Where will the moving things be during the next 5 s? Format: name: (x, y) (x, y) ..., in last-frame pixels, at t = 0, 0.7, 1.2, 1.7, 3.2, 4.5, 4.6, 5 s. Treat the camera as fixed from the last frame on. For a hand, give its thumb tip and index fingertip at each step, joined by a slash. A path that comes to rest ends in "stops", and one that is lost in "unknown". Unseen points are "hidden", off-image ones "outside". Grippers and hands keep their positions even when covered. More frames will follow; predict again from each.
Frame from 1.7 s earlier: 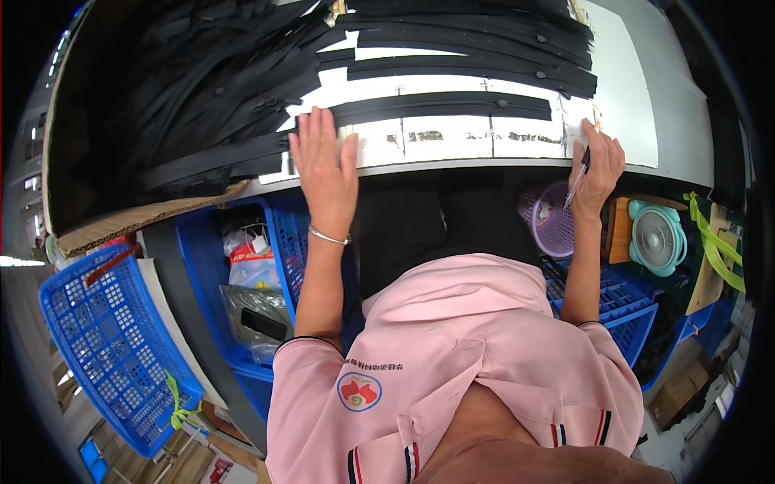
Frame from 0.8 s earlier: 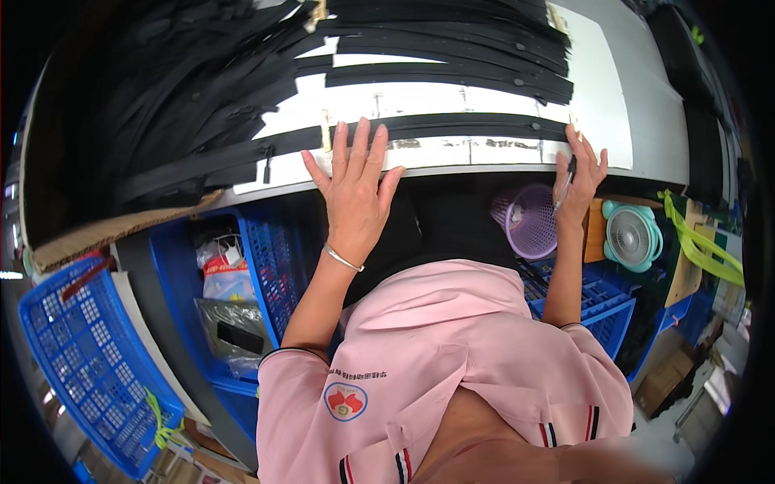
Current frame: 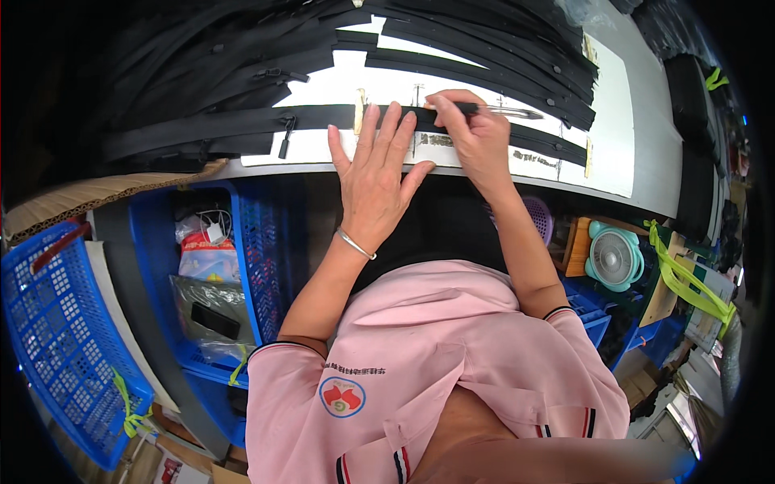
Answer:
clear pen with black grip: (487, 110) (473, 111) (464, 113) (552, 129) (603, 152) (577, 150) (578, 147) (607, 175)
black zipper: (480, 123) (480, 128) (477, 128) (477, 128) (484, 130) (481, 129) (477, 127) (485, 93)
left hand: (427, 166)/(409, 115) (427, 166)/(404, 113) (426, 166)/(405, 115) (427, 168)/(401, 112) (469, 180)/(471, 137) (541, 150)/(543, 142) (539, 151)/(545, 139) (530, 143)/(536, 110)
right hand: (440, 104)/(433, 99) (429, 113)/(425, 117) (428, 122)/(426, 126) (518, 114)/(507, 117) (578, 136)/(566, 139) (558, 142)/(554, 147) (558, 142)/(553, 147) (585, 152)/(572, 152)

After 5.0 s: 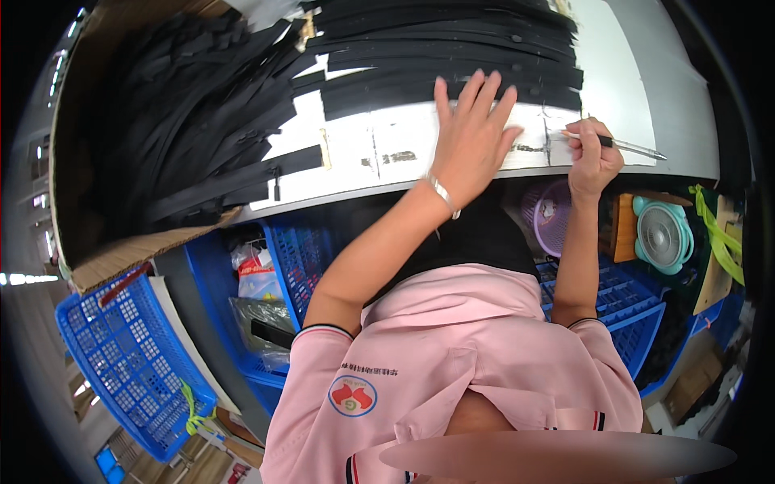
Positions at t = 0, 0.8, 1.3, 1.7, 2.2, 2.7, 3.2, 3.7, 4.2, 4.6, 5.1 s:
clear pen with black grip: (615, 144) (608, 132) (537, 192) (561, 185) (582, 178) (449, 114) (431, 116) (427, 120) (526, 106) (520, 108) (513, 111)
black zipper: (230, 184) (233, 183) (413, 137) (452, 135) (442, 131) (435, 131) (428, 134) (436, 132) (440, 131) (445, 130) (452, 129)
left hand: (516, 129)/(511, 91) (292, 154)/(290, 150) (478, 152)/(485, 134) (453, 179)/(440, 132) (397, 175)/(373, 139) (405, 173)/(376, 137) (406, 172)/(369, 137) (406, 171)/(371, 135) (403, 174)/(367, 138) (457, 186)/(430, 134) (459, 184)/(442, 139)
right hand: (583, 122)/(569, 126) (572, 113)/(561, 113) (532, 141)/(535, 118) (565, 150)/(571, 129) (581, 146)/(588, 127) (405, 116)/(399, 110) (389, 125)/(391, 121) (389, 137)/(397, 141) (484, 103)/(481, 107) (479, 105)/(479, 110) (476, 117)/(475, 124)

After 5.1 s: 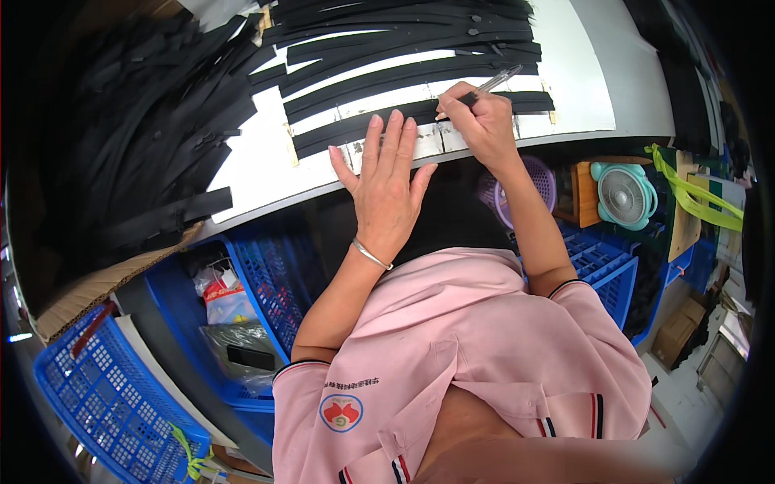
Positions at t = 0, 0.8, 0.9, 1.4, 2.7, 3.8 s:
clear pen with black grip: (481, 91) (564, 91) (562, 91) (543, 90) (569, 104) (559, 125)
black zipper: (409, 75) (409, 75) (409, 75) (409, 75) (396, 41) (404, 39)
black zipper: (421, 113) (433, 109) (433, 109) (427, 111) (400, 54) (406, 51)
black zipper: (157, 223) (157, 223) (157, 223) (157, 223) (157, 223) (268, 178)
left hand: (431, 168)/(412, 124) (434, 154)/(418, 119) (453, 144)/(445, 112) (500, 111)/(497, 102) (463, 55)/(455, 23) (381, 114)/(386, 93)
right hand: (445, 99)/(443, 107) (531, 83)/(521, 90) (527, 83)/(519, 88) (512, 83)/(510, 92) (537, 95)/(528, 101) (531, 93)/(525, 73)

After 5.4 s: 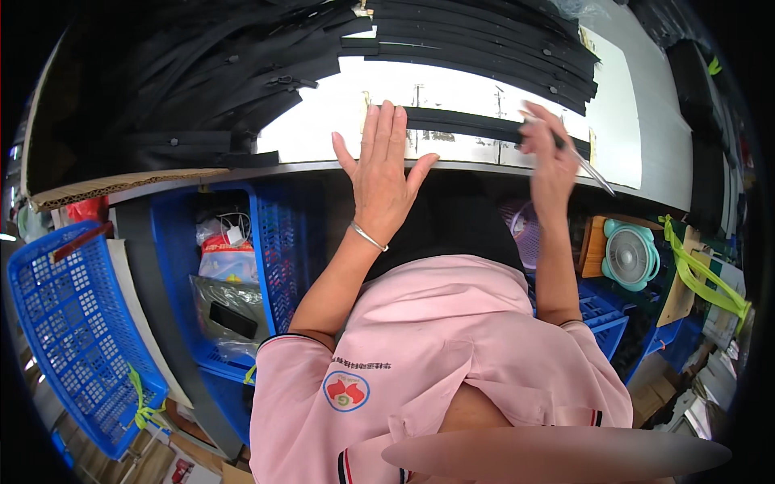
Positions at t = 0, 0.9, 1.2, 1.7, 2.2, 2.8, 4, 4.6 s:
clear pen with black grip: (573, 154) (472, 106) (464, 109) (548, 119) (539, 120) (531, 118) (588, 132) (603, 146)
left hand: (432, 158)/(399, 111) (438, 161)/(403, 114) (437, 161)/(403, 113) (432, 160)/(397, 114) (488, 180)/(476, 127) (478, 173)/(476, 130) (547, 147)/(548, 138) (523, 149)/(536, 133)
right hand: (539, 124)/(533, 109) (431, 112)/(432, 119) (427, 119)/(431, 127) (513, 110)/(509, 116) (507, 111)/(506, 118) (508, 121)/(504, 129) (566, 124)/(562, 132) (579, 132)/(569, 133)

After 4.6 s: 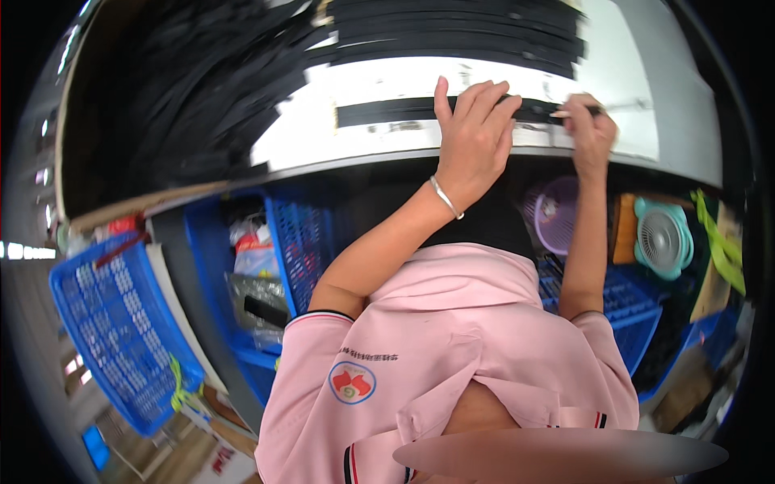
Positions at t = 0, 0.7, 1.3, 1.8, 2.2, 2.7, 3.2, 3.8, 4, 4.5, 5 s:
clear pen with black grip: (599, 110) (545, 78) (514, 168) (511, 168) (583, 172) (588, 166) (447, 81) (432, 86) (431, 88) (451, 88) (521, 83)
black zipper: (458, 109) (451, 54) (455, 64) stops
black zipper: hidden (210, 170) (389, 114) (398, 111) (457, 94) (461, 107) (454, 104) stops
left hand: (502, 125)/(512, 107) (289, 151)/(297, 138) (482, 114)/(491, 81) (469, 128)/(477, 108) (420, 136)/(401, 96) (403, 151)/(378, 115) (408, 150)/(383, 114) (409, 150)/(383, 115) unknown
right hand: (568, 99)/(559, 101) (517, 61)/(536, 53) (498, 140)/(506, 118) (495, 148)/(508, 119) (573, 140)/(580, 123) (580, 133)/(584, 115) (404, 90)/(403, 87) (394, 96)/(399, 96) (394, 102)/(398, 103) (414, 104)/(414, 107) (482, 82)/(483, 86)

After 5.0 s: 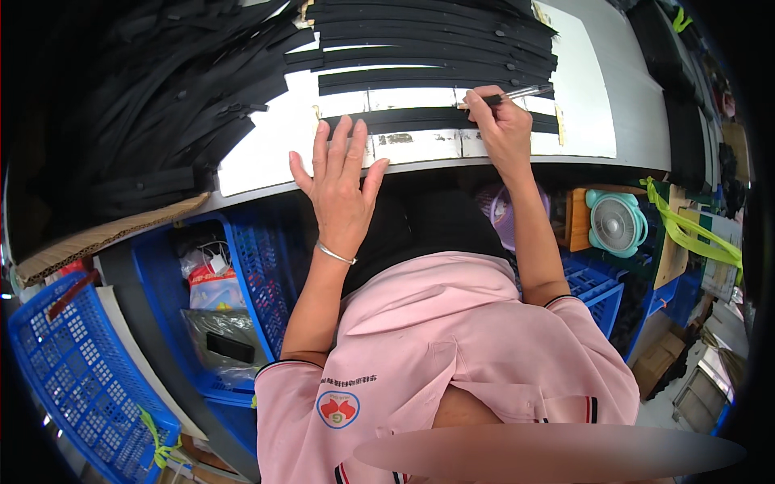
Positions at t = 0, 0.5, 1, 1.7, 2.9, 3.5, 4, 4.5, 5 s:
clear pen with black grip: (505, 97) (497, 96) (495, 103) (566, 107) (557, 114) (576, 120) (572, 115) (568, 114) (534, 165)
black zipper: (438, 117) (439, 118) (438, 118) (440, 115) (431, 122) (429, 62) stops
black zipper: hidden hidden hidden hidden hidden hidden hidden (198, 88) (397, 120)
left hand: (384, 164)/(363, 126) (447, 130)/(447, 115) (445, 126)/(446, 117) (461, 126)/(462, 118) (499, 133)/(509, 117) (482, 96)/(482, 68) (244, 67)/(243, 55) (235, 61)/(234, 45) (435, 111)/(425, 109)
right hand: (468, 95)/(466, 98) (461, 96)/(462, 99) (462, 110)/(464, 115) (537, 100)/(529, 106) (530, 115)/(525, 120) (551, 110)/(541, 111) (542, 106)/(534, 108) (538, 103)/(531, 107) (523, 123)/(524, 103)

